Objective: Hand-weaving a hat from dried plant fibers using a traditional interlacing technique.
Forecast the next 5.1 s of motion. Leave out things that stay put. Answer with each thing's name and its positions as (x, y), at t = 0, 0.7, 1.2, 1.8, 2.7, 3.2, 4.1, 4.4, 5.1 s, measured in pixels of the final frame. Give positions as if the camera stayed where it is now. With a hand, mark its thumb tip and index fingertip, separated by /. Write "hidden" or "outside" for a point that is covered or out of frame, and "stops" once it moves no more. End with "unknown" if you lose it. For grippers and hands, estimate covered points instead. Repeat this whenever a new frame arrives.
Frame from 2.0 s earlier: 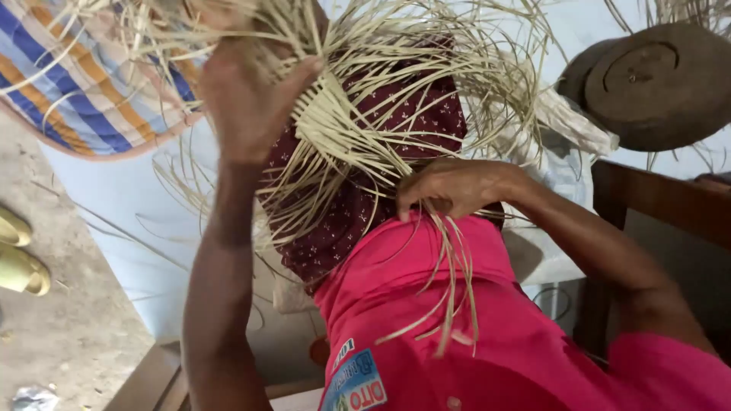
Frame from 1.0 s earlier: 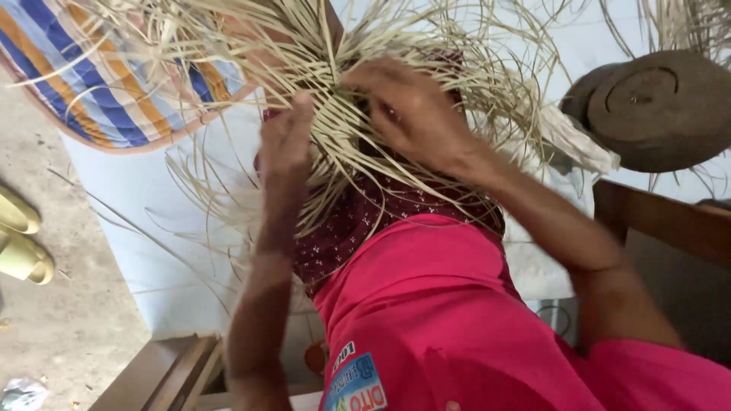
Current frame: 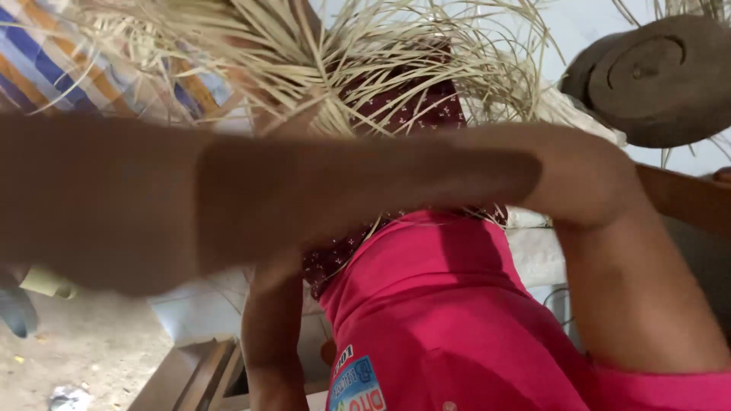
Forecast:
partly woven straw hat with loose fibers: (331, 110) (319, 117) (319, 124) (318, 127) (319, 136) stops
left hand: (317, 114)/(319, 137) (271, 138)/(282, 157) (286, 140)/(282, 149) (291, 132)/(300, 138) (307, 142)/(308, 143) (289, 149)/(293, 130) (296, 145)/(291, 127) (299, 149)/(299, 136) (310, 138)/(304, 129)
right hand: (250, 84)/(262, 79) (323, 157)/(338, 130) (328, 155)/(346, 131) (384, 113)/(370, 137) (315, 137)/(317, 150) (330, 145)/(328, 149) (330, 144)/(318, 143) (291, 95)/(271, 94) (288, 102)/(289, 89)

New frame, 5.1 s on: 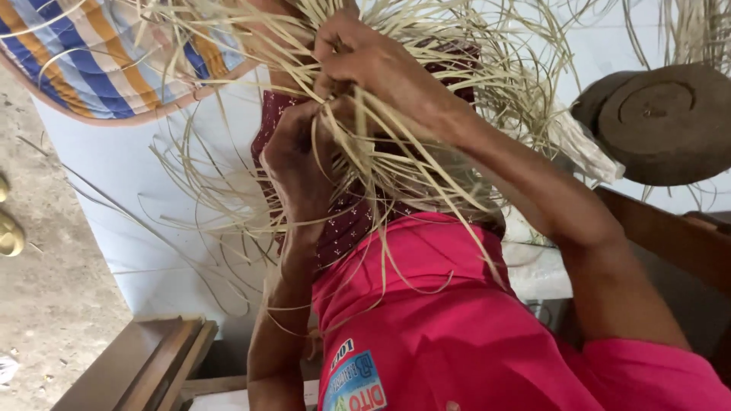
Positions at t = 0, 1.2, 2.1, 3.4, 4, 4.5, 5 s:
partly woven straw hat with loose fibers: (345, 120) (346, 117) (341, 117) (342, 113) (337, 114) (343, 109) (344, 98)
left hand: (334, 121)/(328, 111) (336, 114)/(326, 108) (326, 102)/(326, 136) (336, 90)/(334, 104) (325, 90)/(324, 104) (338, 87)/(330, 108) (306, 58)/(306, 84)
right hand: (319, 79)/(321, 66) (341, 71)/(313, 79) (336, 98)/(327, 75) (323, 54)/(323, 71) (357, 91)/(348, 105) (330, 58)/(329, 39) (368, 143)/(331, 129)

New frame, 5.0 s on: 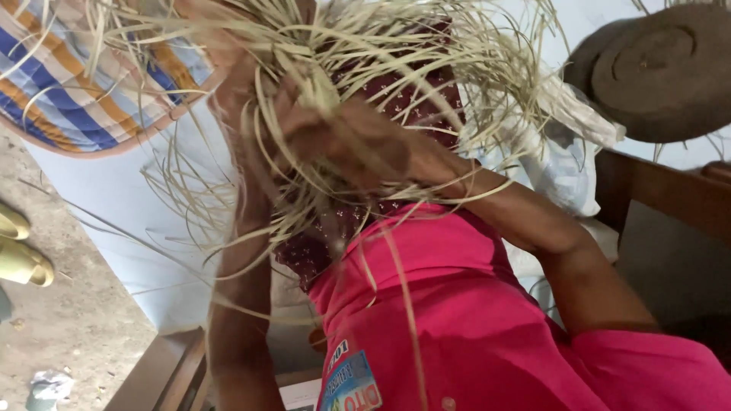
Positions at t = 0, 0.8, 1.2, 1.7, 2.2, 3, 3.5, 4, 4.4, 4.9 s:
partly woven straw hat with loose fibers: (314, 103) (323, 109) (321, 105) (332, 116) (339, 121) (348, 124) (335, 125) stops
left hand: (266, 68)/(273, 93) (86, 76)/(166, 108) (303, 75)/(272, 102) (320, 84)/(308, 89) (343, 127)/(332, 127) (340, 97)/(340, 72) (272, 139)/(268, 113) (304, 123)/(307, 127) (297, 148)/(295, 155) (307, 147)/(307, 155)
right hand: (332, 152)/(292, 142) (600, 154)/(612, 129) (340, 138)/(317, 98) (335, 172)/(346, 185) (357, 133)/(335, 118) (327, 108)/(309, 77) (341, 174)/(358, 127) (341, 171)/(353, 141) (334, 164)/(357, 131) (337, 170)/(351, 128)

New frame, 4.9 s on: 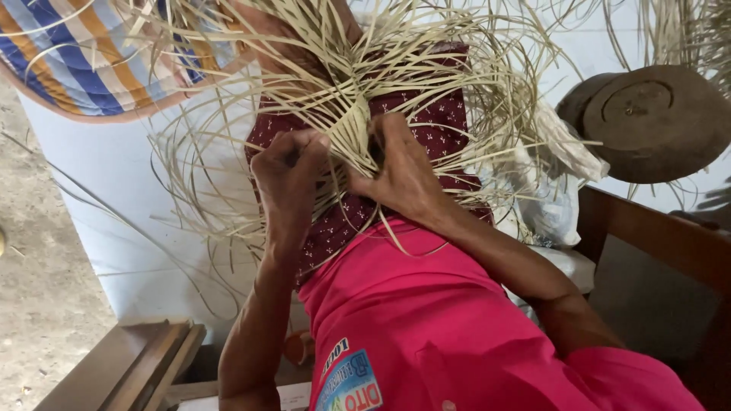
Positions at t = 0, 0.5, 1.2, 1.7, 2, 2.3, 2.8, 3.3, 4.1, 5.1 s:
left hand: (330, 140)/(328, 148) (332, 144)/(332, 154) (329, 144)/(332, 151) (323, 135)/(328, 134) (322, 137)/(330, 134) (324, 133)/(315, 123) (333, 144)/(330, 135) (327, 137)/(322, 128) (330, 133)/(328, 135) (332, 130)/(336, 131)
right hand: (350, 168)/(370, 129) (366, 133)/(344, 128) (352, 123)/(337, 120) (351, 150)/(350, 147) (354, 150)/(350, 146) (353, 145)/(345, 143) (345, 117)/(345, 122) (342, 142)/(338, 136) (331, 131)/(327, 116) (348, 135)/(338, 121)

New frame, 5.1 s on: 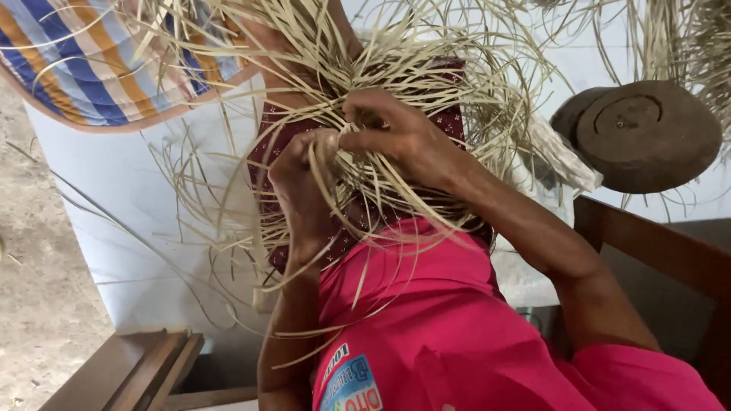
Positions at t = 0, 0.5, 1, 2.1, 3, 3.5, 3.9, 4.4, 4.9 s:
partly woven straw hat with loose fibers: (349, 144) (352, 140) (344, 136) (348, 139) (345, 138) (351, 130) (346, 126) (349, 133) (349, 132)
left hand: (334, 136)/(338, 137) (345, 141)/(339, 135) (348, 147)/(336, 133) (349, 143)/(339, 134) (312, 154)/(300, 146) (359, 121)/(340, 105) (327, 102)/(331, 95) outside (127, 70)/(179, 113)
right hand: (350, 141)/(340, 127) (345, 121)/(339, 112) (326, 115)/(337, 97) (332, 116)/(336, 114) (348, 107)/(341, 122) (372, 114)/(375, 116) (349, 192)/(340, 189) (441, 239)/(432, 246) (580, 180)/(575, 173)

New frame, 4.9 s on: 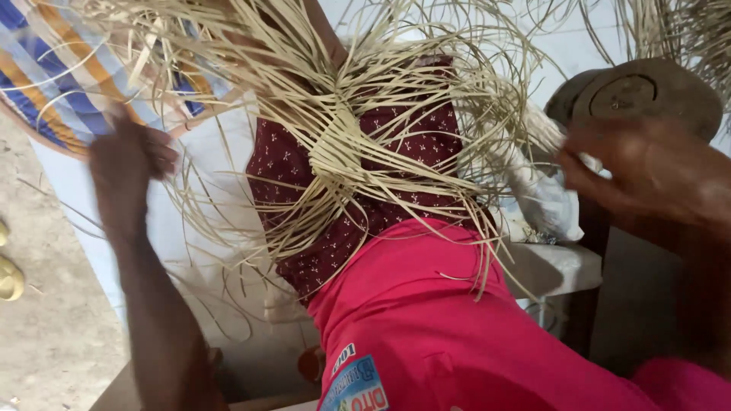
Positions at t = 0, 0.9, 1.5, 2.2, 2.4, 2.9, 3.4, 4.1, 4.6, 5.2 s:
partly woven straw hat with loose fibers: (337, 144) (341, 142) (352, 127) (339, 138) (344, 141) (343, 140) (343, 143) (350, 156) (349, 157) (343, 156)
left hand: (114, 106)/(169, 141) (331, 129)/(316, 121) (343, 101)/(338, 115) (312, 162)/(308, 161) (334, 133)/(325, 140) (321, 148)/(323, 158) (321, 151)/(325, 162) (332, 168)/(335, 178) (331, 165)/(333, 172) (307, 152)/(312, 152)
right hand: (571, 174)/(566, 167) (346, 129)/(335, 123) (194, 96)/(237, 133) (336, 173)/(366, 142) (334, 177)/(365, 149) (340, 173)/(370, 136) (397, 131)/(390, 142) (360, 141)/(338, 144) (338, 154)/(337, 157) (338, 161)/(335, 163)

